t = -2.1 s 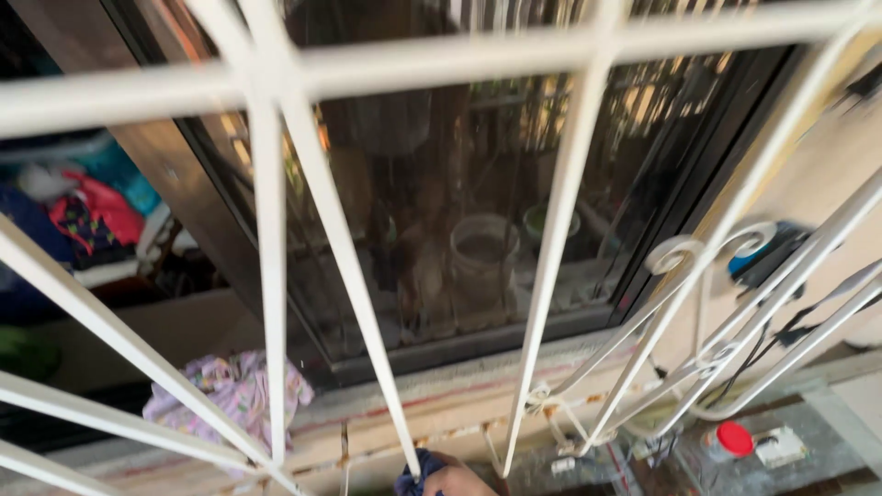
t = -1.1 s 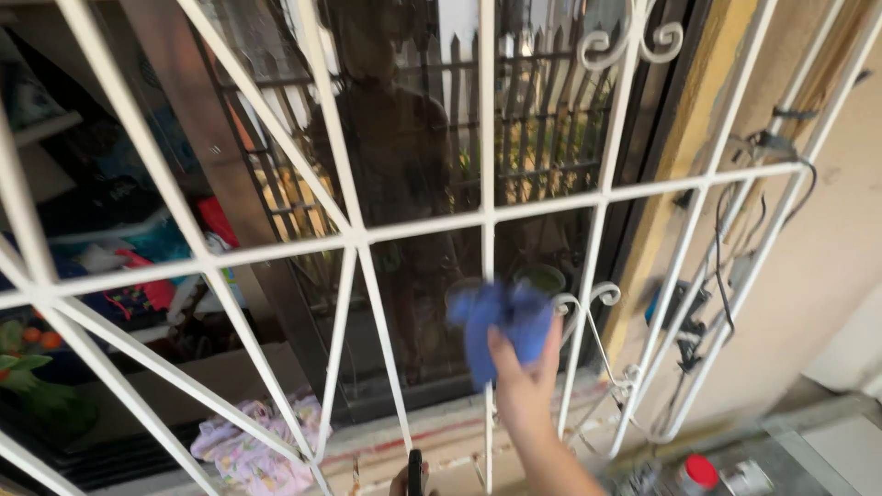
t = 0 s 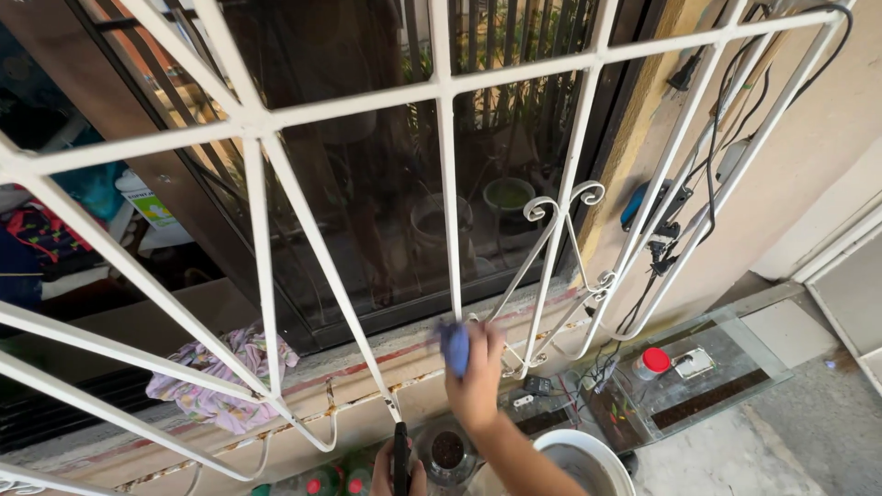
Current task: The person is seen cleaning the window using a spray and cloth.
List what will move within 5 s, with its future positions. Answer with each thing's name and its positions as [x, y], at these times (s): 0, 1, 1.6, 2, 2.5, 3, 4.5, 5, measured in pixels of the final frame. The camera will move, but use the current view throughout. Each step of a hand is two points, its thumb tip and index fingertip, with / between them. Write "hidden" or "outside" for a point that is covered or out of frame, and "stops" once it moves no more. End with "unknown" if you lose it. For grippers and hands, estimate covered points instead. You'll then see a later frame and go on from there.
blue cloth: [453, 344] [494, 341] [499, 348] [546, 386] outside outside [575, 495] outside
green spray bottle with black nozzle: [401, 464] [447, 473] [442, 472] [487, 490] outside outside outside outside
left hand: [418, 461]/[402, 443] [456, 444]/[437, 433] [452, 448]/[431, 436] [503, 467]/[484, 445] outside outside [591, 492]/[567, 470] [573, 478]/[573, 483]
right hand: [459, 357]/[466, 324] [505, 353]/[505, 326] [506, 360]/[503, 335] [555, 413]/[550, 388] outside/[546, 488] outside [591, 489]/[578, 486] [572, 493]/outside

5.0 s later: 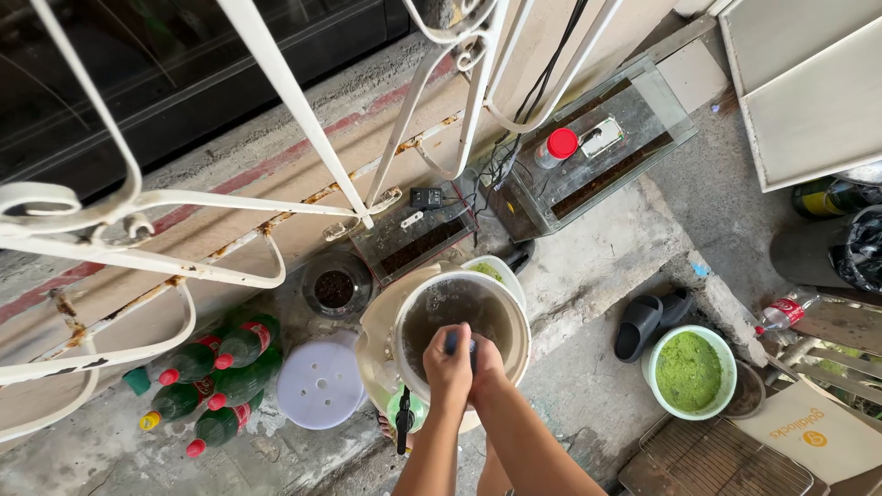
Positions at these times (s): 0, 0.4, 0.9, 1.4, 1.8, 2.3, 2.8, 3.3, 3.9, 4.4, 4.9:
blue cloth: [458, 344] [470, 333] [468, 360] [461, 369] [446, 354] [440, 400] [494, 423] [530, 458] [435, 323] [628, 250] [600, 268]
green spray bottle with black nozzle: [405, 412] [405, 412] [405, 412] [405, 412] [405, 412] [405, 412] [405, 412] [406, 443] [345, 383] outside outside
left hand: [465, 327]/[465, 330] [448, 313]/[456, 334] [434, 323]/[454, 335] [424, 387]/[412, 372] [370, 379]/[369, 375] [431, 414]/[433, 408] [390, 399]/[381, 395] [410, 445]/[397, 431] [409, 403]/[373, 359] outside/[211, 282] [463, 454]/[479, 414]
right hand: [467, 331]/[456, 338] [467, 330]/[459, 343] [487, 342]/[482, 343] [510, 335]/[508, 328] [556, 319]/[555, 311] [476, 351]/[457, 334] [385, 458]/[408, 383] [465, 400]/[466, 364] [467, 264]/[443, 261] [814, 88]/outside [641, 163]/[502, 89]

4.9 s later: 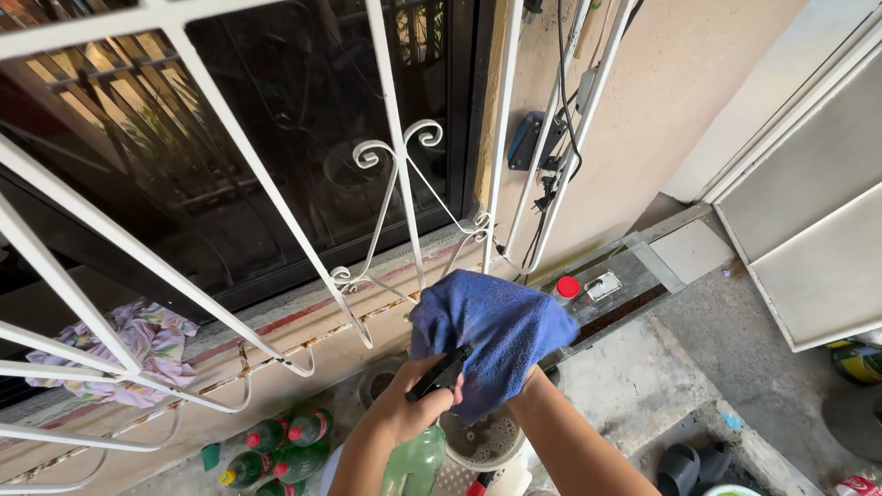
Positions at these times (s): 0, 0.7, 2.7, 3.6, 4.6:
blue cloth: [488, 333] [421, 370] [451, 185] [378, 109] [383, 150]
left hand: [450, 393]/[458, 387] [420, 425]/[409, 402] unknown
right hand: [488, 306]/[465, 286] [409, 322]/[393, 332] [367, 185]/[352, 165] [397, 111]/[390, 119] [369, 138]/[372, 119]

